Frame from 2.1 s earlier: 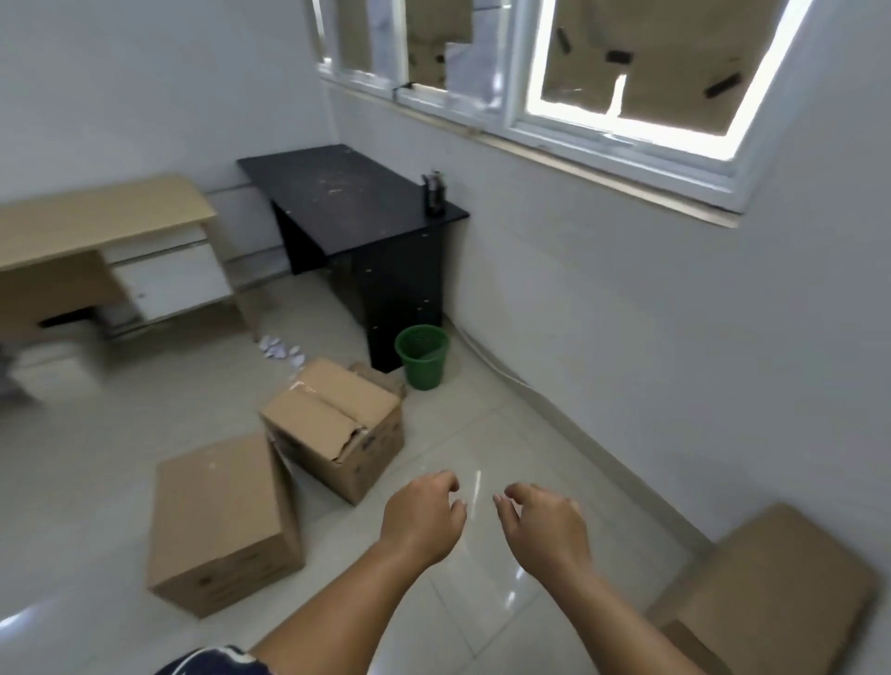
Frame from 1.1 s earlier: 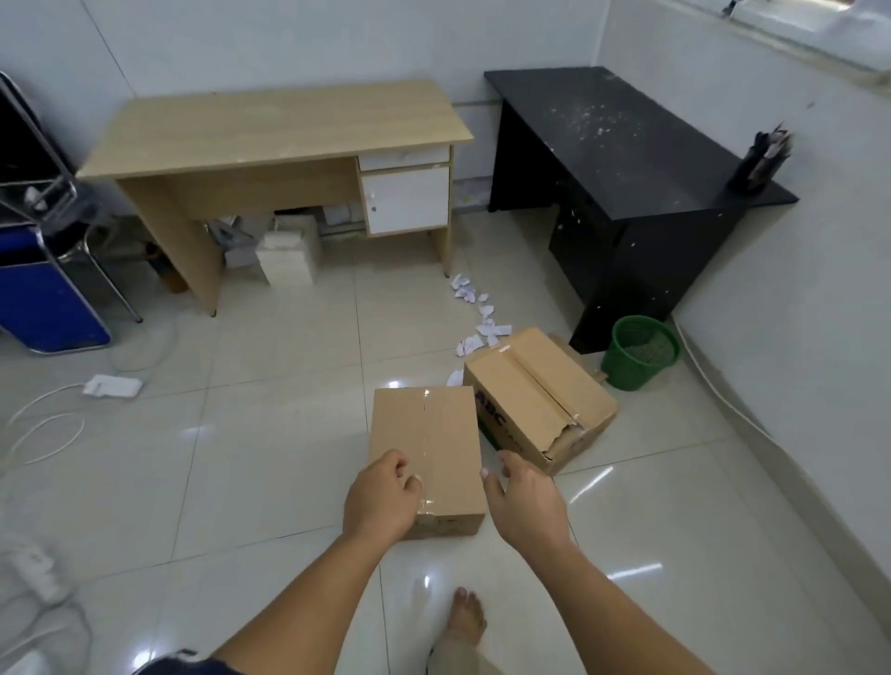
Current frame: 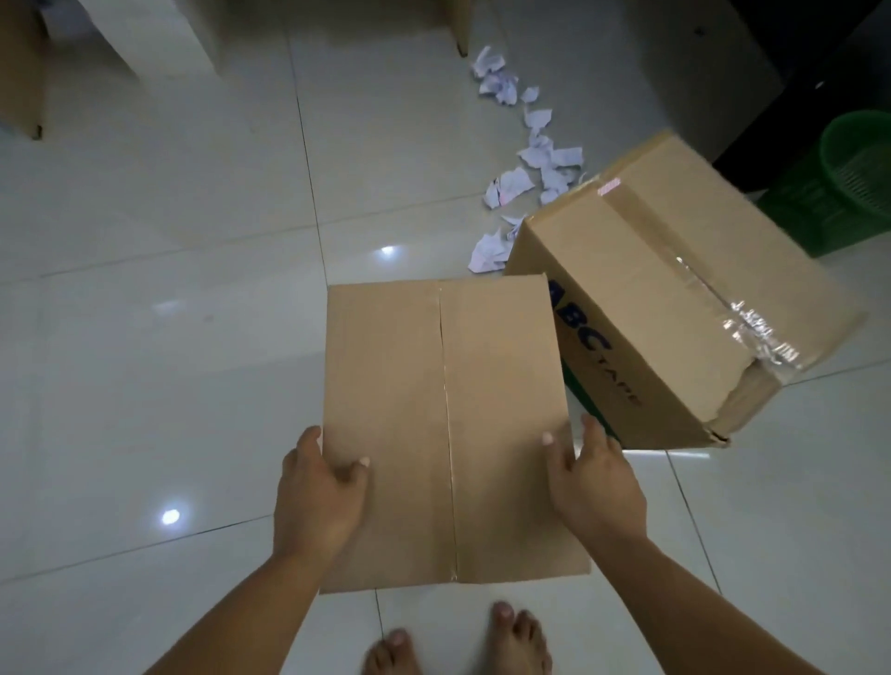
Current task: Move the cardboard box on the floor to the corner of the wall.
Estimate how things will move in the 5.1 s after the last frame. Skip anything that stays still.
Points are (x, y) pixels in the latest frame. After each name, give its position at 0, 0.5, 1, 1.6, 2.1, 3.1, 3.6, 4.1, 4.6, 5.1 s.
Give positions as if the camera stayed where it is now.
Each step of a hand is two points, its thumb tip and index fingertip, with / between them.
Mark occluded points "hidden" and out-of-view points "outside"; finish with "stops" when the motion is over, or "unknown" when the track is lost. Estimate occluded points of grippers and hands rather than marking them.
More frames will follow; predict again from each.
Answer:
plain brown cardboard box: (448, 431) (437, 436) (413, 388) hidden hidden hidden hidden outside outside outside
left hand: (364, 456)/(317, 426) (344, 439)/(325, 434) (183, 374)/(160, 364) unknown
right hand: (551, 434)/(586, 413) (531, 443)/(561, 429) (597, 376)/(631, 352) unknown

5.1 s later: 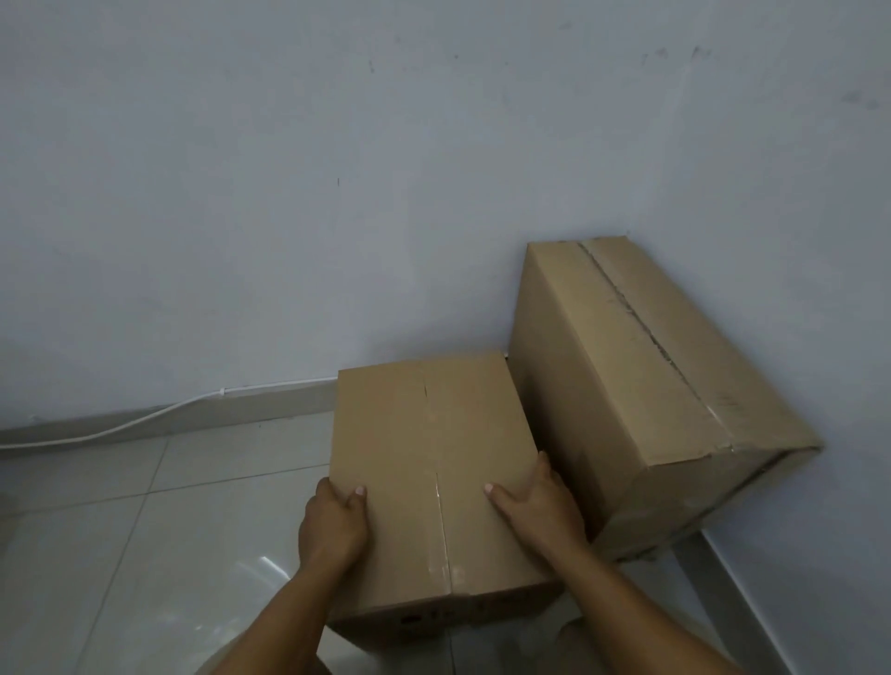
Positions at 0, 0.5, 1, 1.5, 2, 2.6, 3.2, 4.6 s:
plain brown cardboard box: (437, 494) (454, 458) (459, 428) stops
left hand: (358, 485)/(339, 485) (400, 470)/(370, 439) (419, 461)/(393, 435) (420, 446)/(394, 421) (358, 148)/(304, 133) unknown
right hand: (490, 480)/(545, 446) (430, 513)/(462, 452) (439, 464)/(471, 412) (459, 432)/(481, 395) (443, 152)/(489, 159) unknown

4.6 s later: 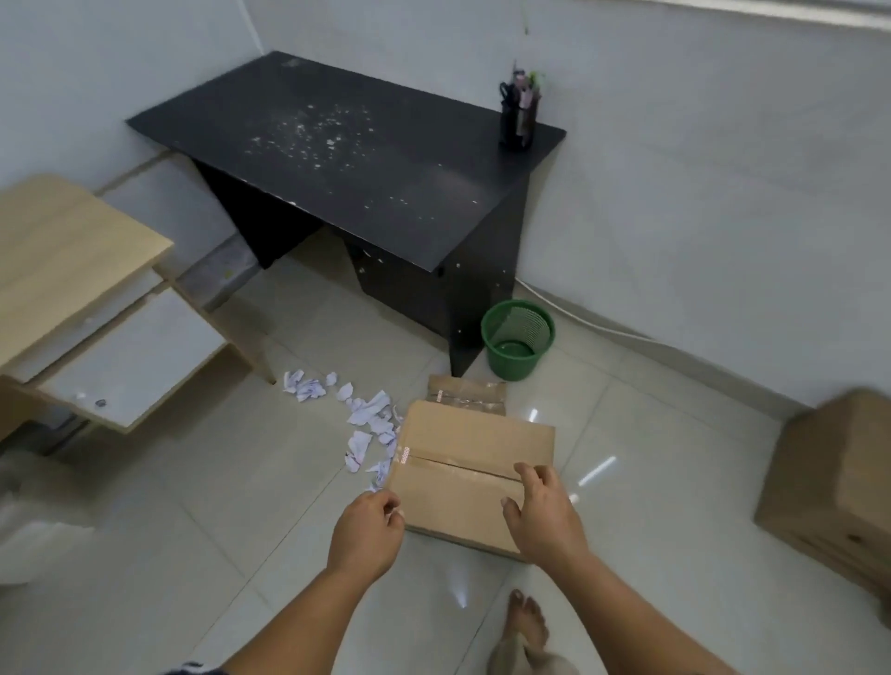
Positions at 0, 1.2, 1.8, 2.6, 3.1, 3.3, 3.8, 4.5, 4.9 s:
ABC Tape cardboard box: (471, 476) (476, 483) (521, 505) (508, 503) (507, 503) (513, 497) (521, 495) (640, 591) (869, 662)
left hand: (395, 509)/(399, 505) (421, 504)/(415, 487) (474, 577)/(473, 566) (458, 501)/(442, 477) (466, 495)/(451, 482) (470, 489)/(456, 476) (457, 477)/(439, 461) (575, 559)/(542, 533) (853, 636)/(790, 597)
right hand: (505, 494)/(518, 460) (488, 539)/(499, 535) (508, 548)/(550, 561) (519, 544)/(571, 532) (532, 541)/(563, 542) (541, 535)/(574, 536) (574, 544)/(621, 549) outside outside

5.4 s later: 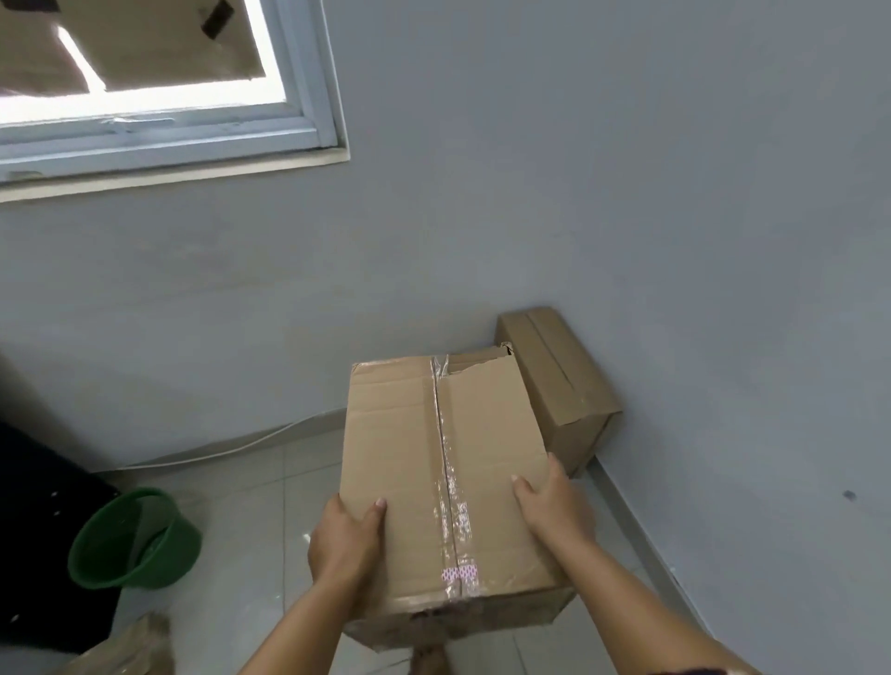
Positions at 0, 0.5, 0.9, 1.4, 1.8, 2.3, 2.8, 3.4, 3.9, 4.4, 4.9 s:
ABC Tape cardboard box: (448, 490) (469, 411) (469, 386) (468, 379) (469, 383) (467, 372) stops
left hand: (377, 495)/(357, 500) (422, 382)/(407, 389) (440, 362)/(428, 365) (441, 358)/(428, 359) (447, 364)/(429, 366) (454, 350)/(438, 343) (440, 362)/(420, 353) (250, 658)/(216, 656) outside outside outside
right hand: (516, 473)/(540, 456) (521, 372)/(554, 358) (520, 348)/(545, 330) (513, 346)/(532, 329) (513, 350)/(534, 334) (509, 332)/(519, 320) (480, 353)/(480, 354) (295, 569)/(284, 553) outside outside outside

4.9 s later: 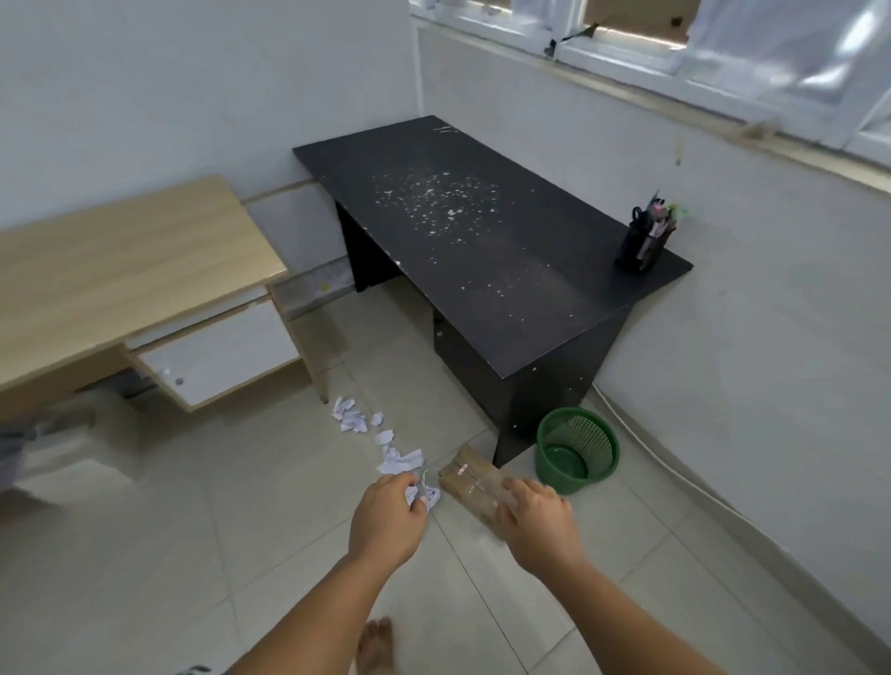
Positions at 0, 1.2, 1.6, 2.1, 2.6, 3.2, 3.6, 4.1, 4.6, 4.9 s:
small taped cardboard box: (476, 487) (476, 487) (487, 490) (485, 491) (497, 488) (537, 479) (574, 488) (612, 593) outside outside
left hand: (415, 492)/(416, 481) (463, 469)/(466, 466) (460, 475)/(462, 474) (455, 475)/(454, 459) (463, 463)/(466, 460) (485, 437)/(487, 425) (511, 444)/(513, 427) (545, 525)/(553, 512) outside outside
right hand: (499, 500)/(501, 480) (508, 501)/(512, 498) (511, 511)/(516, 508) (511, 515)/(520, 513) (530, 519)/(539, 515) (610, 521)/(617, 510) (655, 553)/(673, 544) outside outside unknown

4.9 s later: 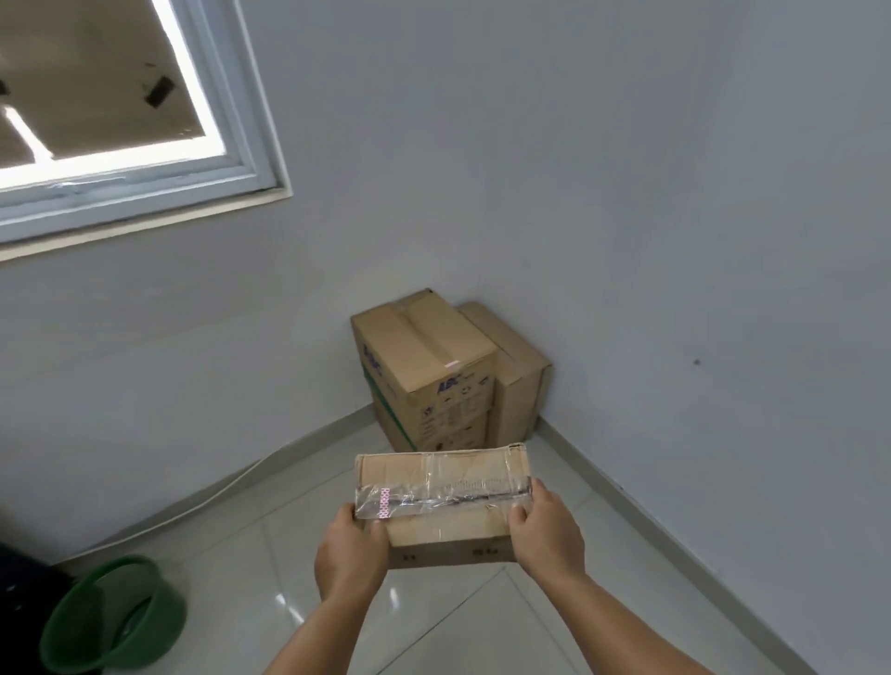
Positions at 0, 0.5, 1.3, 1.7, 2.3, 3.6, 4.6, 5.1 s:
small taped cardboard box: (443, 504) (512, 427) (553, 334) (553, 313) (530, 335) (471, 302) (473, 274) (473, 274)
left hand: (368, 520)/(370, 514) (454, 427)/(450, 420) (500, 321)/(505, 317) (511, 293)/(512, 289) (502, 321)/(501, 314) (479, 329)/(463, 322) (477, 253)/(468, 247) (465, 259)/(457, 255)
right hand: (521, 499)/(529, 478) (575, 427)/(581, 416) (592, 355)/(598, 352) (577, 336)/(584, 333) (541, 359)/(552, 360) (490, 320)/(478, 309) (491, 248)/(485, 245) (490, 249)/(484, 246)

